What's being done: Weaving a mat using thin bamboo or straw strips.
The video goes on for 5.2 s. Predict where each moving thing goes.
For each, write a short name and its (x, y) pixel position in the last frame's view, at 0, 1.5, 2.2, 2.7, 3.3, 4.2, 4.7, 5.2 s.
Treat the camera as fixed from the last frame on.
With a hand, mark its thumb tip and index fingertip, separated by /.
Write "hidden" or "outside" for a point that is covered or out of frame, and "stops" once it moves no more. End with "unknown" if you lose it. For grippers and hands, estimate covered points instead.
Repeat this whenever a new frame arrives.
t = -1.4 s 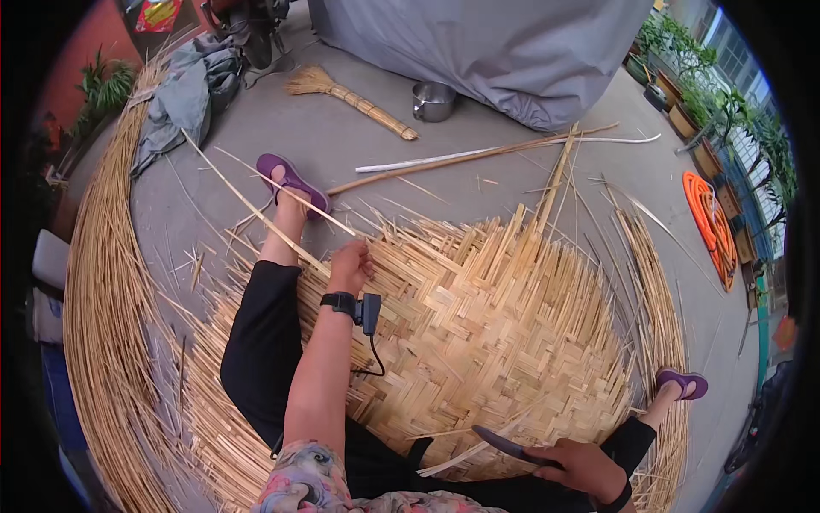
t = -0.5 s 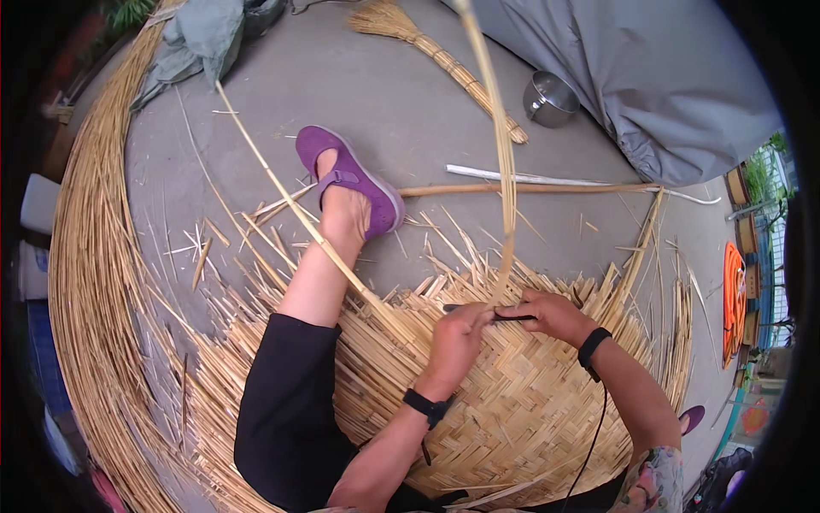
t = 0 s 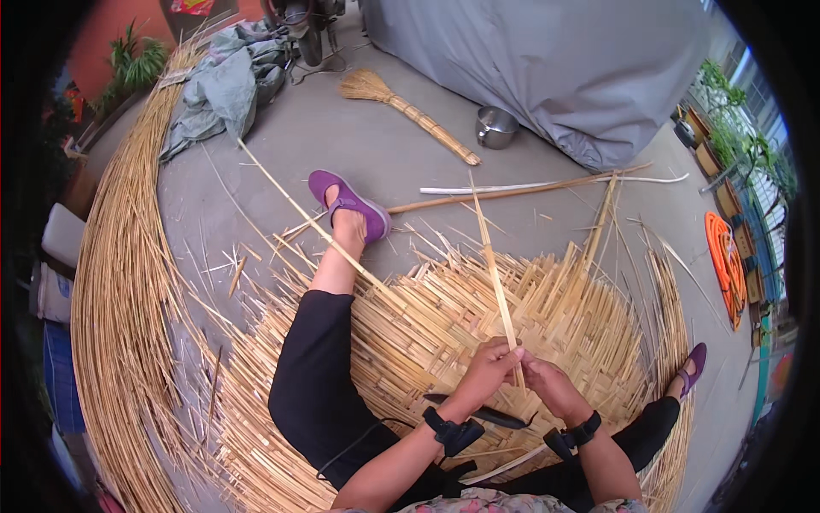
long flat bamboo strip: (495, 276) (695, 437) (671, 402) (721, 384) (630, 306) (544, 302) (586, 329) (614, 334)
left hand: (520, 349)/(527, 352) (637, 482)/(638, 478) (571, 312)/(574, 307) (574, 324)/(572, 306) (600, 327)/(591, 322) (550, 320)/(552, 317) (588, 362)/(592, 361) (610, 360)/(605, 358)
right hand: (528, 357)/(509, 359) (621, 488)/(610, 480) (618, 453)/(606, 450) (687, 410)/(680, 401) (601, 339)/(599, 334) (606, 360)/(611, 358) (644, 360)/(635, 364) (619, 351)/(616, 346)

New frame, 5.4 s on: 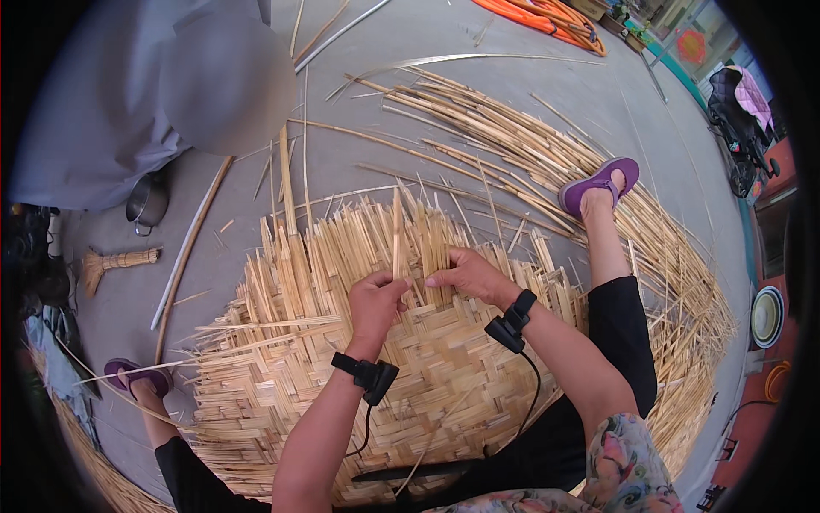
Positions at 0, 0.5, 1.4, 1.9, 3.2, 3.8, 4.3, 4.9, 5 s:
long flat bamboo strip: (301, 332) (261, 352) (258, 351) (265, 342) (265, 342) (239, 354) (251, 345) stops
left hand: (409, 277)/(406, 284) (332, 312)/(330, 298) (305, 328)/(306, 320) (350, 350)/(350, 350) (396, 301)/(390, 279) (291, 333)/(284, 322) (308, 317)/(300, 311) (309, 320)/(301, 313) (311, 325)/(300, 314)
right hand: (425, 276)/(419, 267) (512, 260)/(521, 242) (459, 273)/(462, 268) (492, 283)/(498, 278) (467, 250)/(469, 240) (470, 328)/(470, 307) (454, 356)/(443, 351) (448, 315)/(449, 283) (439, 325)/(446, 282)

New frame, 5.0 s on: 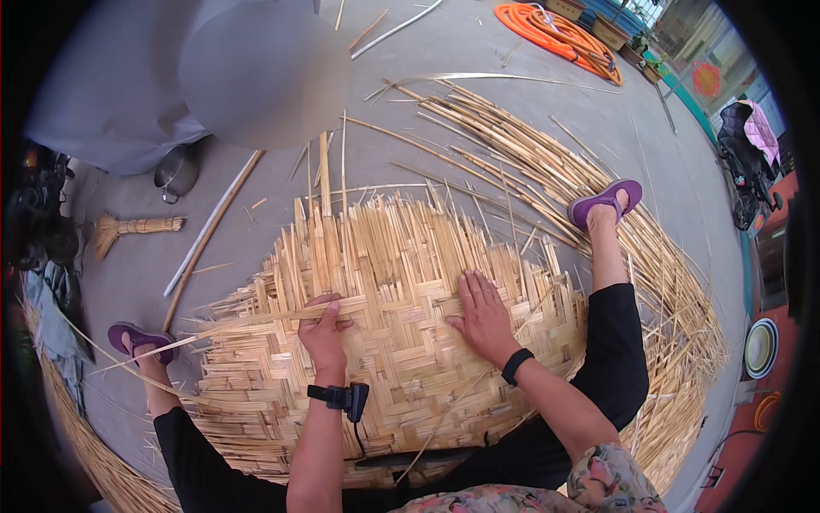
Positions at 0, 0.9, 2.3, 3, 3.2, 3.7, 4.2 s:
long flat bamboo strip: (275, 318) (242, 304) (205, 335) (214, 212) (206, 269) (202, 330) (198, 341)
left hand: (334, 303)/(324, 292) (343, 272)/(324, 254) (229, 319)/(225, 301) (300, 296)/(299, 283) (293, 306)/(290, 289) (277, 306)/(272, 299) (270, 314)/(269, 310)
right hand: (454, 314)/(464, 274) (370, 304)/(377, 305) (351, 318)/(336, 296) (320, 306)/(323, 301) (309, 311)/(308, 302) (330, 337)/(323, 308) (338, 349)/(330, 312)

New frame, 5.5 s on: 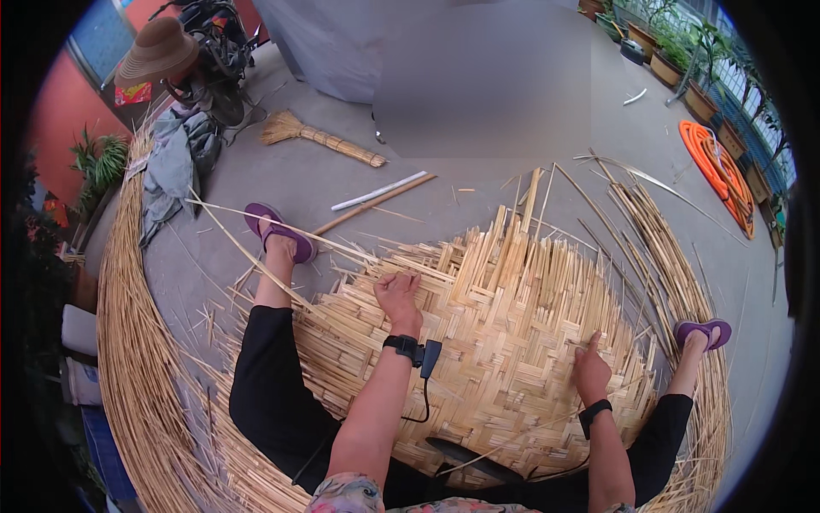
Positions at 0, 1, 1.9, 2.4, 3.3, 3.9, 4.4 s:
long flat bamboo strip: (327, 244) (568, 311) (453, 375) (448, 318) (706, 483) (562, 355) (609, 300)
left hand: (404, 272)/(394, 270) (408, 275)/(406, 267) (500, 398)/(499, 389) (398, 328)/(394, 323) (498, 440)/(496, 428) (471, 335)/(482, 332) (533, 287)/(532, 284)
right hand: (578, 352)/(600, 330) (440, 353)/(438, 346) (534, 416)/(539, 411) (668, 429)/(674, 407) (698, 480)/(705, 450) (577, 381)/(567, 382) (608, 354)/(595, 351)

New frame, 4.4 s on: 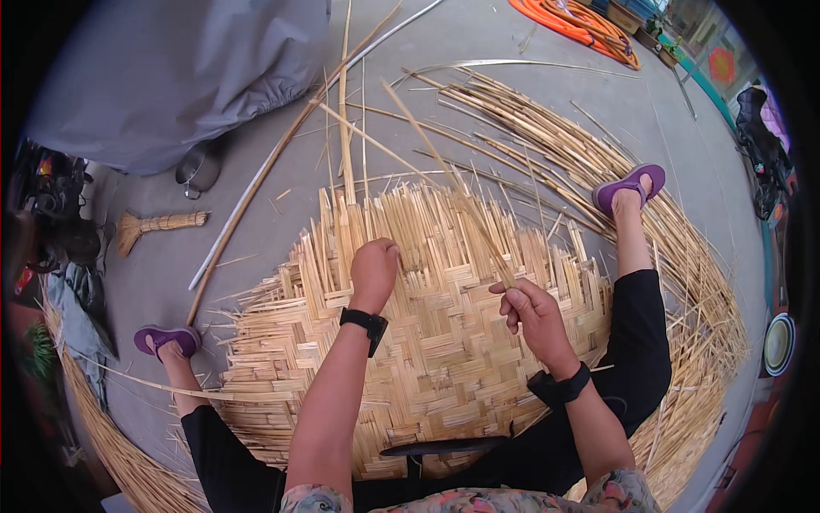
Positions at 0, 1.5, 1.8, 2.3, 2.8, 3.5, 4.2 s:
long flat bamboo strip: (480, 228) (375, 231) (415, 263) (385, 268) (385, 285) (454, 262) (448, 264)
left hand: (396, 252)/(395, 249) (396, 233)/(388, 216) (381, 266)/(385, 260) (345, 284)/(353, 284) (346, 252)/(342, 244) (377, 256)/(373, 243) (354, 286)/(352, 273)
right hand: (510, 291)/(494, 291) (429, 236)/(426, 237) (447, 248)/(447, 244) (393, 277)/(392, 270) (397, 283)/(395, 276) (399, 265)/(402, 264) (401, 292)/(395, 260)

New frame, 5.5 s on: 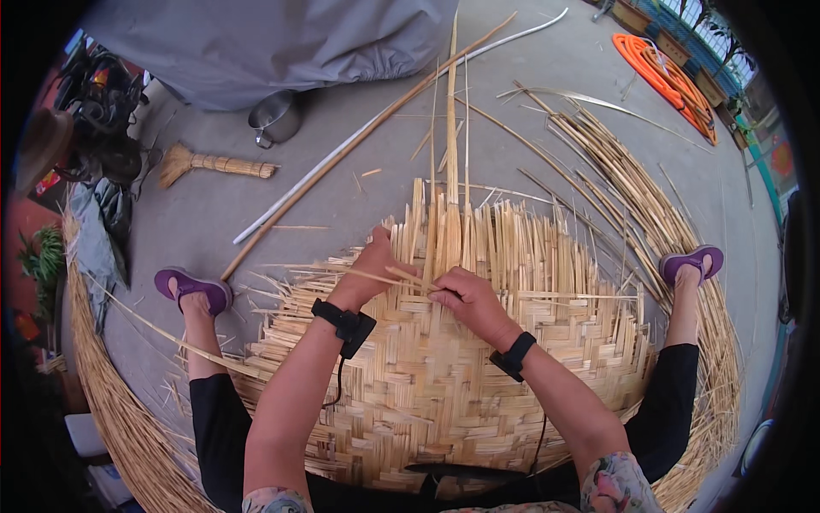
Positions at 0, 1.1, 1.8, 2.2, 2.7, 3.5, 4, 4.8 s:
long flat bamboo strip: (429, 289) (498, 295) (474, 288) (469, 289) (469, 289) (535, 294) (571, 296) (565, 307)
left hand: (405, 266)/(397, 248) (412, 276)/(413, 254) (357, 265)/(359, 264) (374, 290)/(375, 287) (435, 320)/(425, 280) (542, 303)/(530, 284) (554, 272)/(542, 248) (523, 315)/(535, 302)
right hand: (433, 299)/(437, 296) (432, 279)/(438, 282) (473, 314)/(486, 280) (465, 319)/(475, 286) (534, 293)/(538, 290) (567, 269)/(563, 283) (576, 290)/(569, 254) (549, 280)/(544, 276)

